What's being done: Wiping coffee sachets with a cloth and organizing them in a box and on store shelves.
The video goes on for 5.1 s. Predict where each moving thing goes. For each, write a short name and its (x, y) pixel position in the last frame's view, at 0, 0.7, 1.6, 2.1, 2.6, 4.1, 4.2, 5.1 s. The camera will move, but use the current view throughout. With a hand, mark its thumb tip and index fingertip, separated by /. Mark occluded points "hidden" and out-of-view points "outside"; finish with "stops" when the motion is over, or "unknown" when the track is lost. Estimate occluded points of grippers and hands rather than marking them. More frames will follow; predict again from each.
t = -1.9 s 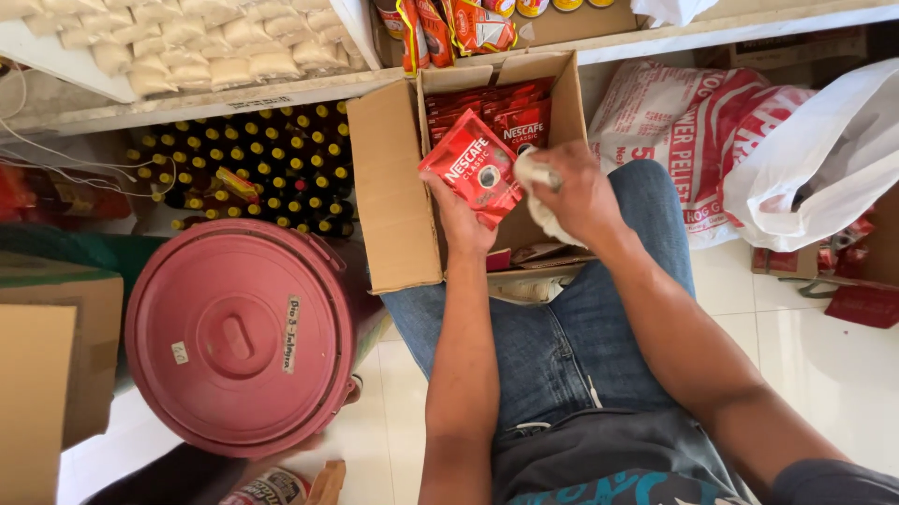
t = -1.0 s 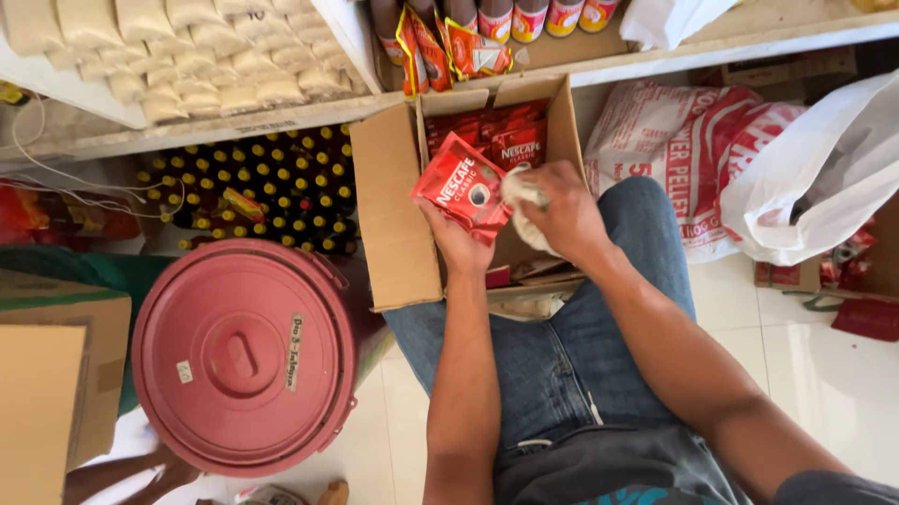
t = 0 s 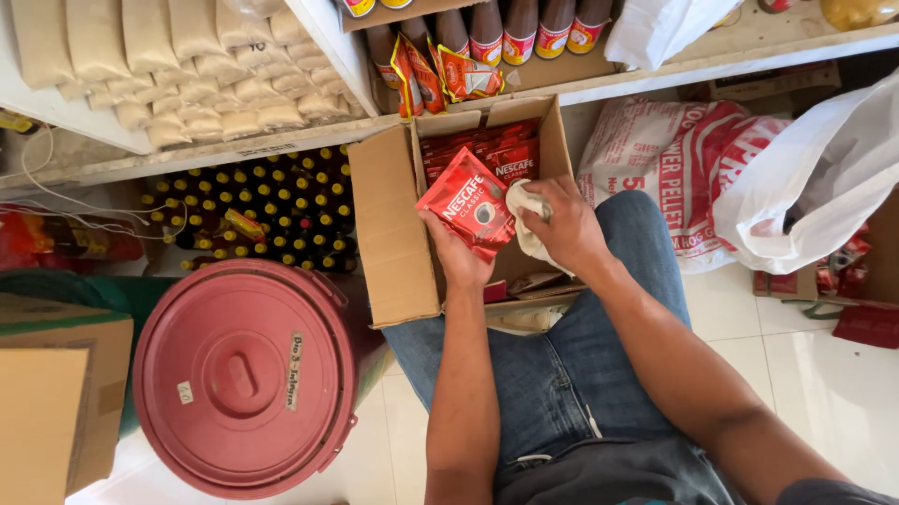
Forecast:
red Nescafe coffee sachets: (469, 203) (467, 201) (462, 198) (470, 203) (486, 211) (512, 239) (512, 250) (490, 210)
off-white wiping cloth: (531, 220) (501, 262) (499, 266) (520, 239) (528, 234) (534, 226) (526, 235) (511, 256)
left hand: (419, 214)/(453, 187) (418, 213)/(446, 192) (412, 217)/(440, 191) (425, 213)/(466, 192) (443, 204)/(486, 196) (493, 200)/(506, 208) (495, 199)/(508, 209) (441, 196)/(479, 193)
right hand: (519, 221)/(520, 194) (491, 261)/(488, 234) (490, 260)/(488, 236) (508, 230)/(511, 203) (517, 221)/(525, 196) (521, 208)/(531, 190) (514, 216)/(523, 194) (498, 248)/(498, 222)

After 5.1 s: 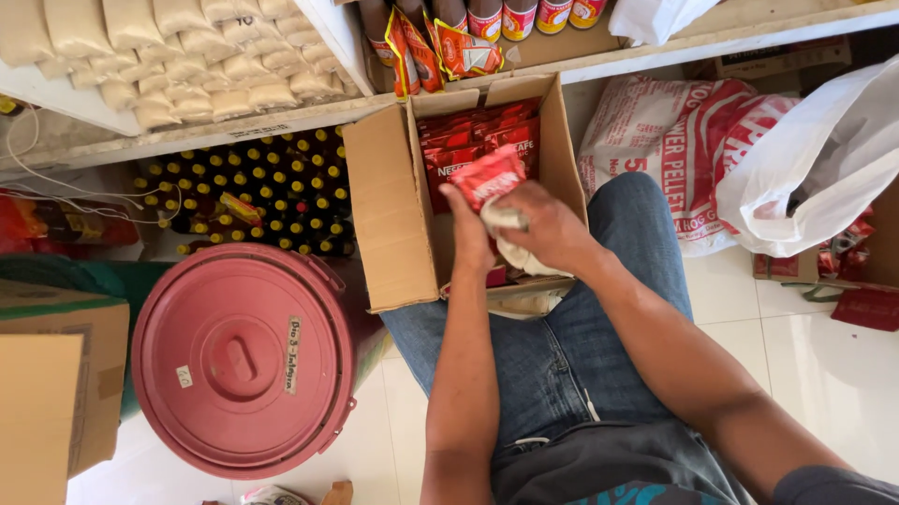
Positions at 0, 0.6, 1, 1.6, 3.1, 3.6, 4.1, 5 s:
red Nescafe coffee sachets: (490, 191) (486, 184) (499, 198) (475, 184) (484, 176) (469, 177) stops
off-white wiping cloth: (511, 238) (510, 235) (540, 204) (547, 208) (538, 209) (527, 215) (531, 211) (521, 225)
left hand: (439, 176)/(478, 174) (439, 181)/(475, 172) (462, 172)/(500, 175) (421, 179)/(449, 181) (483, 185)/(484, 180) (468, 188)/(481, 177) (475, 189)/(471, 180) (472, 187)/(467, 183)
right hand: (498, 230)/(497, 203) (500, 229)/(497, 206) (526, 191)/(537, 166) (534, 180)/(537, 169) (523, 194)/(532, 170) (513, 200)/(523, 174) (518, 193)/(531, 171) (505, 213)/(510, 186)

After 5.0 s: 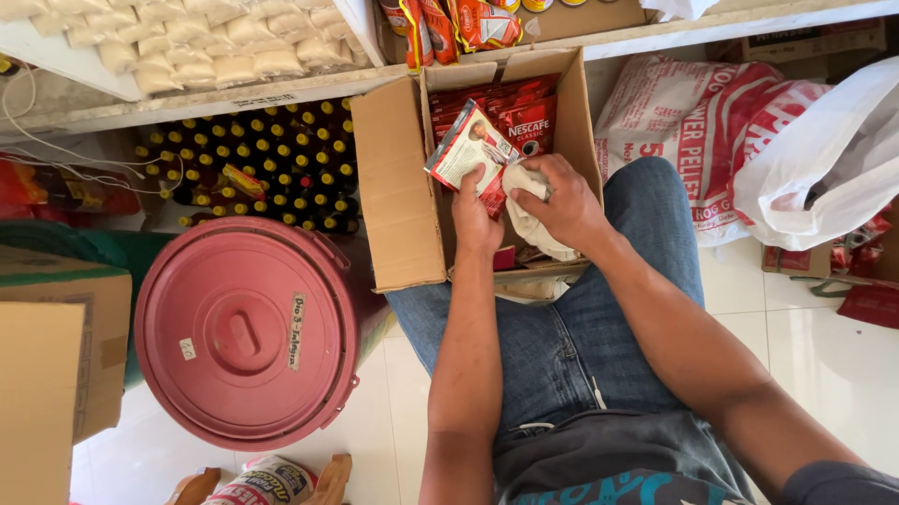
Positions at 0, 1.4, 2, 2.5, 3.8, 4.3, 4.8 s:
off-white wiping cloth: (531, 209) (529, 208) (529, 209) (530, 208) (546, 197) stops
left hand: (481, 167)/(475, 163) (481, 165)/(478, 161) (487, 161)/(483, 159) (490, 161)/(485, 158) (485, 159)/(487, 161) (481, 159)/(490, 155) (474, 158)/(493, 153)
right hand: (515, 196)/(522, 167) (514, 194)/(521, 168) (515, 193)/(523, 168) (514, 189)/(524, 165) (532, 178)/(541, 153) (536, 173)/(546, 151) (541, 170)/(551, 149)

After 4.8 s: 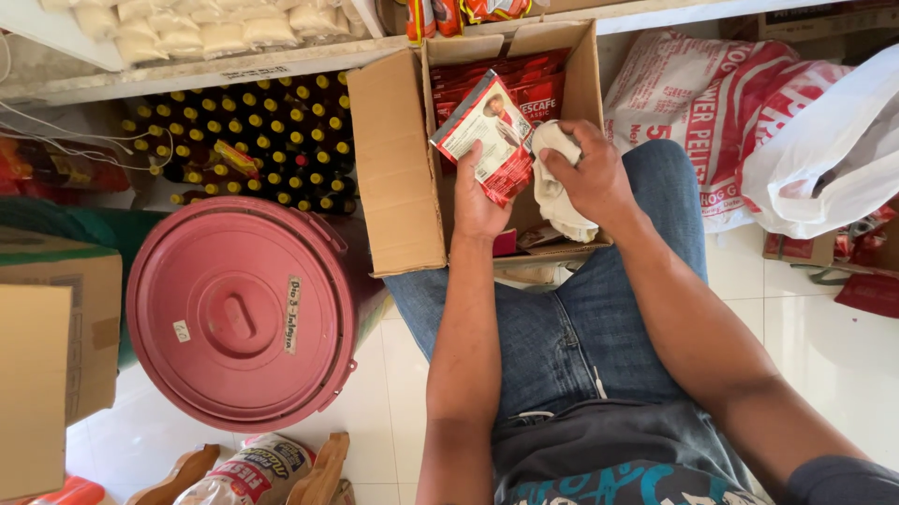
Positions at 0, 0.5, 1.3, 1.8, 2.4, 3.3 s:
off-white wiping cloth: (556, 180) (541, 194) (542, 194) (543, 194) (537, 197) (539, 180)
left hand: (477, 139)/(496, 134) (482, 142)/(495, 135) (494, 140)/(500, 139) (499, 139)/(501, 139) (494, 141)/(499, 139) (460, 129)/(497, 124)
right hand: (546, 153)/(557, 131) (529, 174)/(536, 148) (529, 173)/(536, 149) (530, 174)/(537, 149) (525, 175)/(535, 151) (529, 166)/(539, 138)

